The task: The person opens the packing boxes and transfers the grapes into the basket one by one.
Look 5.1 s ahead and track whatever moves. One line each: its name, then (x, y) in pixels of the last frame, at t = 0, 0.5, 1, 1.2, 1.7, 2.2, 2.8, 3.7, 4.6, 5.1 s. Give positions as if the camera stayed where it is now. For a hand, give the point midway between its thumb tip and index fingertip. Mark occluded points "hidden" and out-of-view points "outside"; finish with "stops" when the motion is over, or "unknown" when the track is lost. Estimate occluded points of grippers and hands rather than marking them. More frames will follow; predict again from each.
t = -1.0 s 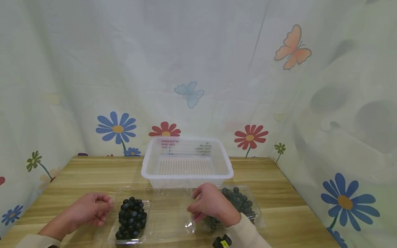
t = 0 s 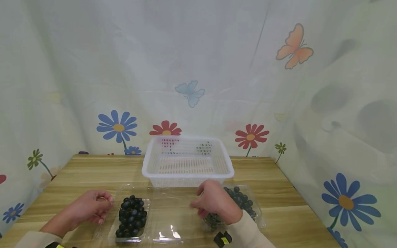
right hand: (189, 199) (186, 198) (179, 194) (174, 192) (161, 190) (152, 189) (143, 192) (130, 196) (128, 198) (126, 199)

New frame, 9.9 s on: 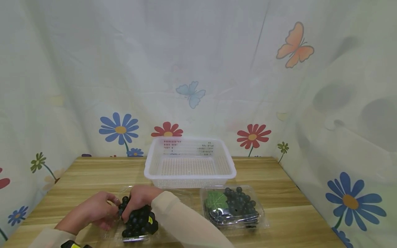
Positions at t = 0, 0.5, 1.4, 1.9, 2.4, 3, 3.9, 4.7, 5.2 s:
bunch of dark grapes: hidden (136, 215) (136, 213) (136, 211) (138, 208) (140, 205) (141, 201) (145, 190) (147, 184)

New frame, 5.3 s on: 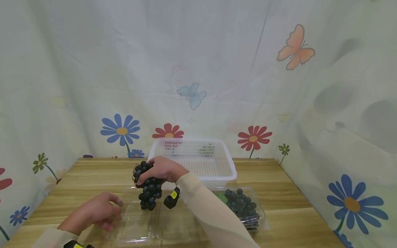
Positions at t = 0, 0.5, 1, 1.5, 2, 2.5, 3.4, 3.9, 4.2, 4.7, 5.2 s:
bunch of dark grapes: (148, 184) (152, 179) (154, 172) (157, 166) (161, 159) (163, 154) (168, 149) (170, 151) (171, 151) (173, 152) (175, 152)
right hand: (140, 175) (144, 169) (146, 164) (150, 157) (151, 149) (155, 144) (162, 139) (165, 140) (167, 142) (170, 142) (173, 143)

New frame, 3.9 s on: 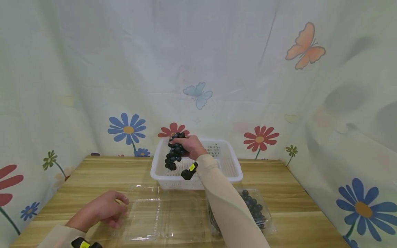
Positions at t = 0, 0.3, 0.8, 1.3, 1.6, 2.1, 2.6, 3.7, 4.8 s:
bunch of dark grapes: (176, 150) (177, 151) (179, 151) (180, 152) (181, 153) (181, 157) (181, 160) (181, 162) (180, 166)
right hand: (171, 140) (172, 142) (175, 142) (179, 142) (179, 143) (176, 148) (175, 151) (178, 154) (178, 155)

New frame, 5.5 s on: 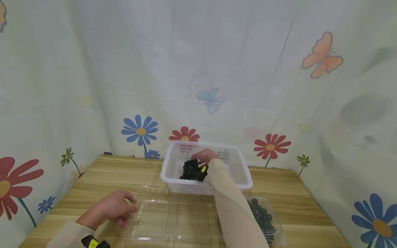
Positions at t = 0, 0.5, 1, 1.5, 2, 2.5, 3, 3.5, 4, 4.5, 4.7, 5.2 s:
left hand: (134, 204) (134, 203) (133, 202) (130, 194) (143, 186) (160, 186) (168, 184) (175, 184) (184, 191) (197, 201) (201, 205) (209, 212)
right hand: (189, 157) (191, 156) (193, 155) (195, 150) (198, 146) (202, 145) (206, 148) (209, 156) (213, 164) (219, 179) (221, 185) (227, 199)

